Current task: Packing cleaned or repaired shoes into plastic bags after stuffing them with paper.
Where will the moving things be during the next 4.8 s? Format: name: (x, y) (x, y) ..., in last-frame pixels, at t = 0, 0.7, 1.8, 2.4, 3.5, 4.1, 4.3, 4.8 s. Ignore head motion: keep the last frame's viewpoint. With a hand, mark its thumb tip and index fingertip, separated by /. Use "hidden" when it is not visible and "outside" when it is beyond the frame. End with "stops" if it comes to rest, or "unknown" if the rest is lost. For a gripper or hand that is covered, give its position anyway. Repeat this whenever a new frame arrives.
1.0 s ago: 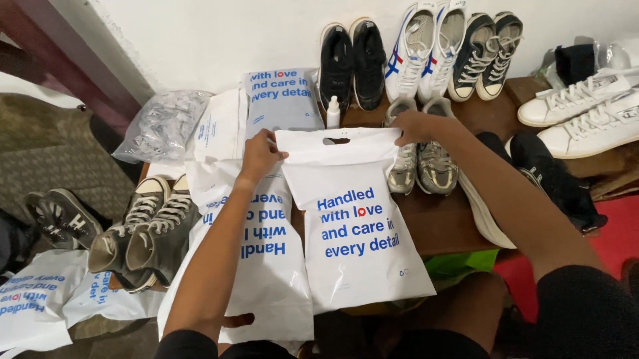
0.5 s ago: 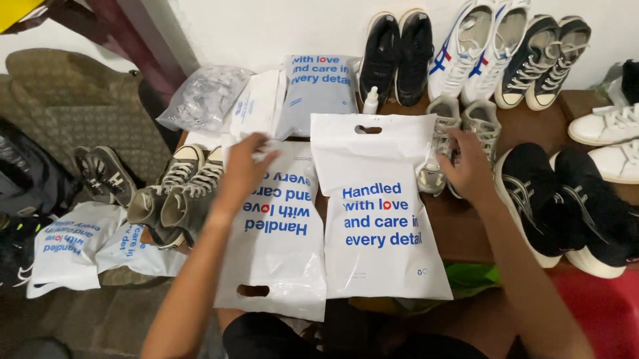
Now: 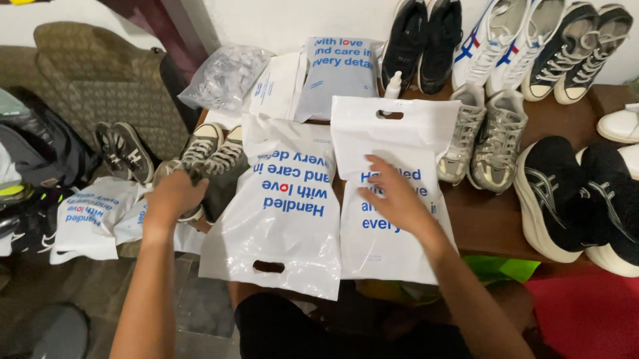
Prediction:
white printed plastic bag: (394, 191) (394, 191) (394, 191) (396, 193) (361, 228) (336, 222) (323, 210) (315, 214)
white printed plastic bag: (285, 204) (282, 202) (222, 200) (227, 197) stops
pair of grey high-top sneakers: (203, 170) (206, 166) (142, 126) (209, 136) (188, 125) (193, 120) (205, 116) (356, 131)
left hand: (204, 181)/(191, 197) (186, 175)/(178, 181) (104, 128)/(89, 134) (174, 132)/(153, 155) (143, 119)/(130, 141) (149, 112)/(126, 136) (164, 106)/(139, 132) (312, 127)/(304, 132)
right hand: (363, 191)/(370, 158) (301, 192)/(322, 157) (249, 191)/(265, 149) (412, 170)/(439, 156) (371, 221)/(317, 212) (360, 197)/(375, 176) (346, 186)/(359, 165) (425, 201)/(440, 180)

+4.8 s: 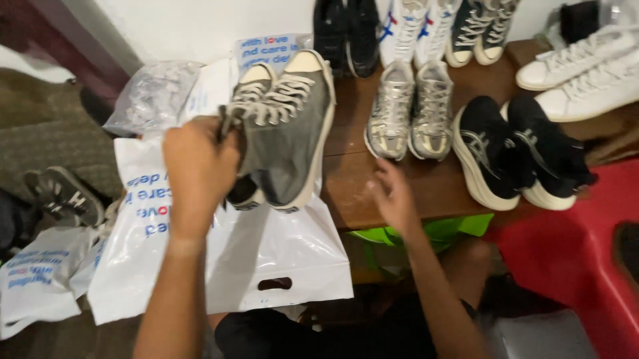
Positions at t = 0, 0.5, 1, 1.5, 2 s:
pair of grey high-top sneakers: (277, 130) (372, 161) (369, 183) (375, 186) (376, 192)
pair of silver running shoes: (410, 111) (410, 111) (405, 112) (404, 111) (409, 94)
left hand: (235, 133)/(228, 141) (352, 183)/(348, 182) (356, 206)/(353, 206) (359, 208)/(363, 205) (366, 209)/(365, 211)
right hand: (371, 183)/(381, 159) (424, 169)/(429, 148) (403, 65)/(425, 74) (405, 81)/(417, 76) (406, 58)/(422, 57)

